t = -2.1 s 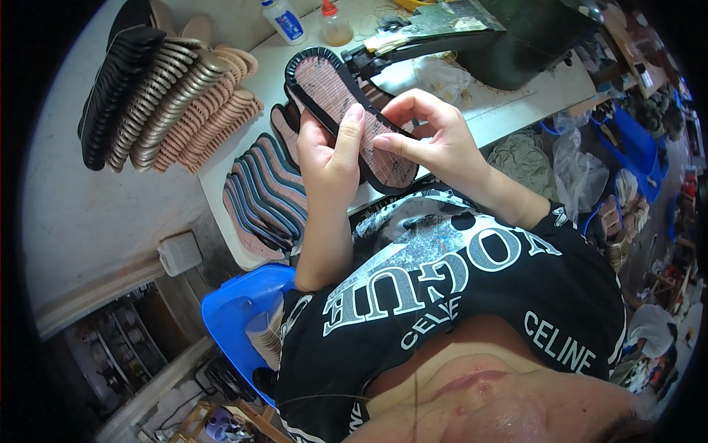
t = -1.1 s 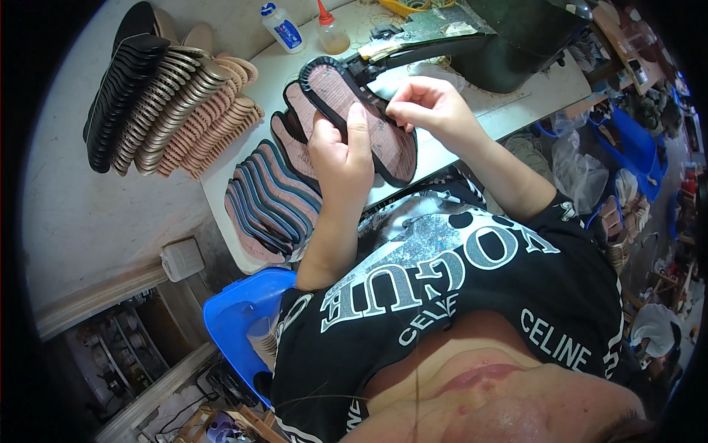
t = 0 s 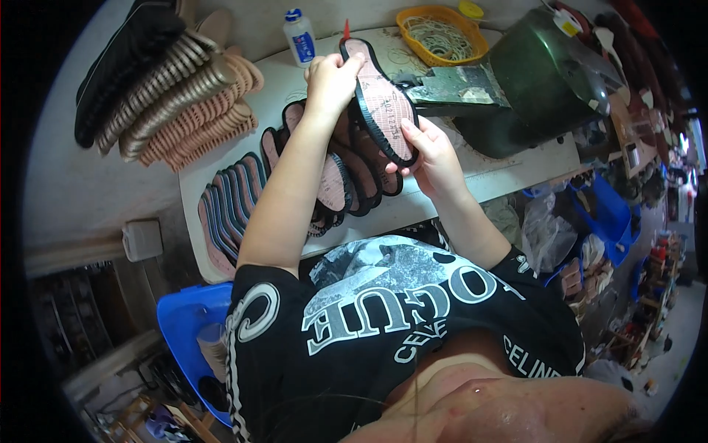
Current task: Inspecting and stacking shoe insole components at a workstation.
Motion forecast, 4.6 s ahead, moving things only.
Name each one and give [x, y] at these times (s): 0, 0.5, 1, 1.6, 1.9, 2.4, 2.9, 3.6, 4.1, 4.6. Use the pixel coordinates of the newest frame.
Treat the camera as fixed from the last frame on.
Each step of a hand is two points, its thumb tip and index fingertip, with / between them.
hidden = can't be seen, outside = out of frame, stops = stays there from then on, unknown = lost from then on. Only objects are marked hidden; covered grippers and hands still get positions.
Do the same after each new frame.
pink insole with black trim: [379, 102] [297, 166] [330, 165] stops
pink insole with blue-black trim: [212, 239] [212, 238] [190, 238] [320, 188] [324, 163] [393, 183] [378, 168] [385, 114] [384, 104] [388, 95]
left hand: [360, 62]/[344, 78] [213, 226]/[202, 231] [222, 220]/[181, 219] [318, 155]/[324, 140] [302, 132]/[307, 123] [393, 163]/[392, 149] [396, 151]/[379, 123] [374, 64]/[346, 63] [370, 55]/[345, 59] [371, 55]/[353, 37]
right hand: [405, 128]/[389, 129] [338, 189]/[340, 161] [352, 192]/[347, 158] [382, 235]/[351, 197] [380, 201]/[380, 182] [399, 180]/[380, 172] [387, 197]/[392, 201] [407, 148]/[390, 146] [400, 143]/[380, 147] [383, 110]/[363, 112]

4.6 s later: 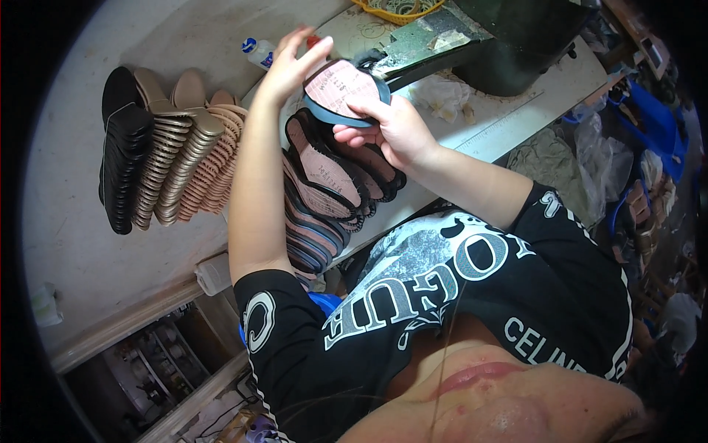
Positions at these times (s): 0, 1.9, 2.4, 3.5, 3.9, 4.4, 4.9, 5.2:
pink insole with blue-black trim: [343, 89] [375, 113] [366, 92] [309, 128] [367, 149] [392, 108] [339, 148] [342, 149]
left hand: [330, 51]/[310, 39] [350, 90]/[332, 108] [332, 59]/[313, 90] [343, 93]/[335, 94] [361, 92]/[346, 114] [355, 71]/[338, 99] [311, 112]/[322, 106] [342, 136]/[343, 129]
right hand: [357, 99]/[343, 108] [373, 97]/[371, 101] [384, 119]/[370, 133] [365, 77]/[358, 95] [368, 80]/[367, 100] [423, 105]/[422, 121] [370, 160]/[366, 154] [373, 145]/[379, 135]

